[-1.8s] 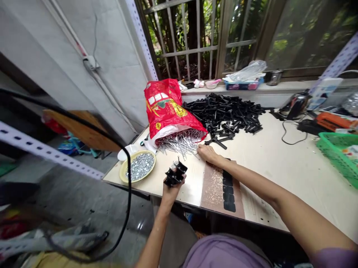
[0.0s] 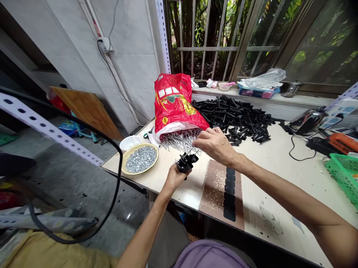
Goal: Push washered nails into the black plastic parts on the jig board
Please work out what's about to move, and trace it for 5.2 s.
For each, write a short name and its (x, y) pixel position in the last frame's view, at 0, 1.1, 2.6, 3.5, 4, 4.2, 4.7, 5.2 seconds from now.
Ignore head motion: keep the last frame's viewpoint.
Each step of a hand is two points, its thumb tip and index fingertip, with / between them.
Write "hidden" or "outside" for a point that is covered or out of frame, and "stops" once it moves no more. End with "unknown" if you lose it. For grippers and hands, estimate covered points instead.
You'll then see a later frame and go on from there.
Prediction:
bunch of black plastic parts with nails: (186, 162) (175, 162) (170, 160) (192, 157) (200, 150) (200, 147) (201, 145) (197, 140)
left hand: (192, 171)/(188, 175) (186, 167)/(185, 165) (181, 165)/(179, 162) (201, 167)/(198, 162) (204, 152)/(201, 155) (200, 147)/(200, 157) (202, 154)/(198, 156) (198, 140)/(200, 139)
right hand: (195, 146)/(193, 147) (201, 138)/(198, 138) (193, 152)/(193, 154) (197, 146)/(194, 130) (202, 146)/(194, 151) (202, 147)/(199, 150) (202, 146)/(200, 144) (198, 147)/(201, 137)

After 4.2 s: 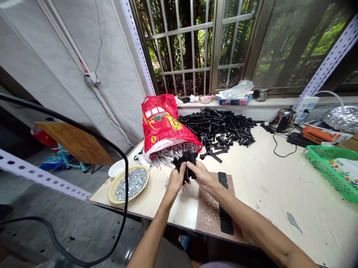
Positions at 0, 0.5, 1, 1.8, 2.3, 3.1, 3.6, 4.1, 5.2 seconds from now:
bunch of black plastic parts with nails: (186, 162) (188, 160) (182, 157) (190, 165) (204, 159) (201, 161) stops
black plastic part with nail: hidden hidden hidden hidden hidden (214, 178) (201, 184) (199, 192) (208, 196)
left hand: (187, 162)/(190, 171) (191, 168)/(188, 171) (184, 156)/(187, 153) (192, 173)/(191, 166) (201, 164)/(204, 151) (177, 193)/(179, 189) (169, 191)/(171, 193) (173, 188)/(174, 190) (181, 191)/(181, 189)
right hand: (187, 162)/(186, 166) (190, 161)/(188, 158) (185, 163)/(187, 151) (206, 160)/(205, 154) (225, 162)/(222, 159) (209, 168)/(207, 165) (195, 183)/(192, 182) (182, 192)/(175, 189) (188, 193)/(187, 192)

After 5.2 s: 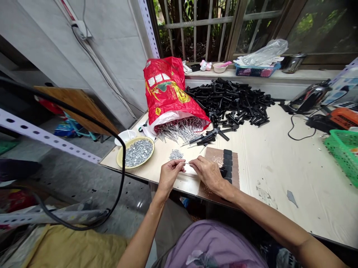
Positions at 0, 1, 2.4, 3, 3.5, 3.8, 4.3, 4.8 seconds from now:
black plastic part with nail: (213, 169) (228, 171) (256, 170) (254, 174) (271, 167) stops
black plastic part with nail: hidden hidden hidden hidden hidden hidden (201, 137) (210, 157)
left hand: (185, 163)/(185, 161) (203, 162)/(201, 161) unknown
right hand: (192, 165)/(191, 164) (209, 166)/(206, 165) (240, 173)/(236, 176) (239, 175)/(234, 179) (238, 153)/(235, 151) (197, 144)/(199, 146) (197, 138)/(193, 138) (193, 156)/(188, 154)

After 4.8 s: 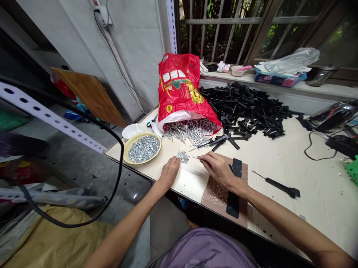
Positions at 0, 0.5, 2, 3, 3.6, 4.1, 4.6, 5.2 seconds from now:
black plastic part with nail: (222, 166) (222, 168) (224, 174) (249, 180) (264, 188) (263, 189) (263, 190) (289, 192)
left hand: (177, 164)/(179, 166) (186, 165)/(185, 166) (197, 162)/(198, 160) (224, 173)/(223, 170) (227, 173)/(224, 167) (229, 173)/(224, 167) (228, 172)/(224, 167) (216, 170)/(216, 166)
right hand: (203, 162)/(198, 159) (202, 165)/(197, 162) (205, 167)/(203, 166) (233, 177)/(228, 176) (251, 184)/(244, 185) unknown

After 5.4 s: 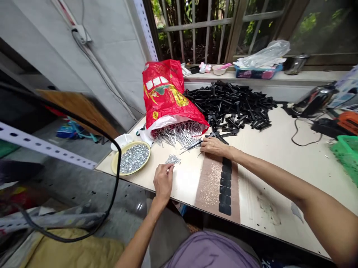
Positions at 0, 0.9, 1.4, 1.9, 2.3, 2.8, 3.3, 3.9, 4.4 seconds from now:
black plastic part with nail: (209, 144) (201, 162) (204, 163) (207, 167) (207, 168) (245, 171) (257, 182) (260, 179) (271, 180)
left hand: (175, 167)/(177, 164) (179, 158)/(180, 160) (179, 157)/(179, 157) (182, 160)/(183, 158) (185, 160)/(186, 159) (210, 164)/(207, 156) (215, 170)/(208, 159) stops
right hand: (203, 151)/(205, 152) (190, 162)/(184, 159) (189, 163)/(184, 159) (189, 165)/(188, 164) (192, 164)/(191, 167) (223, 165)/(221, 165) (238, 185)/(234, 187) (239, 182)/(234, 187) (254, 181)/(250, 181)

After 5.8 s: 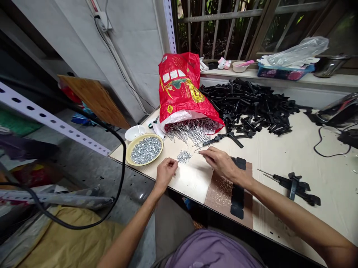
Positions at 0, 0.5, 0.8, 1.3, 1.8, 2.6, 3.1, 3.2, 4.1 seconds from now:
black plastic part with nail: (223, 158) (221, 167) (223, 168) (228, 171) (230, 175) (263, 181) (273, 183) (273, 176) (280, 175)
left hand: (178, 162)/(178, 164) (188, 164)/(187, 161) (191, 163)/(191, 160) (196, 163)/(195, 159) (201, 165)/(199, 162) (226, 175)/(222, 165) (229, 175)/(222, 165) (229, 175)/(221, 164) (227, 173)/(219, 165)
right hand: (205, 157)/(198, 154) (199, 167)/(193, 163) (202, 167)/(197, 164) (206, 167)/(202, 164) (209, 168)/(208, 168) (243, 174)/(239, 173) (256, 182)/(251, 185) (256, 177)/(252, 179) (268, 166)/(266, 168)

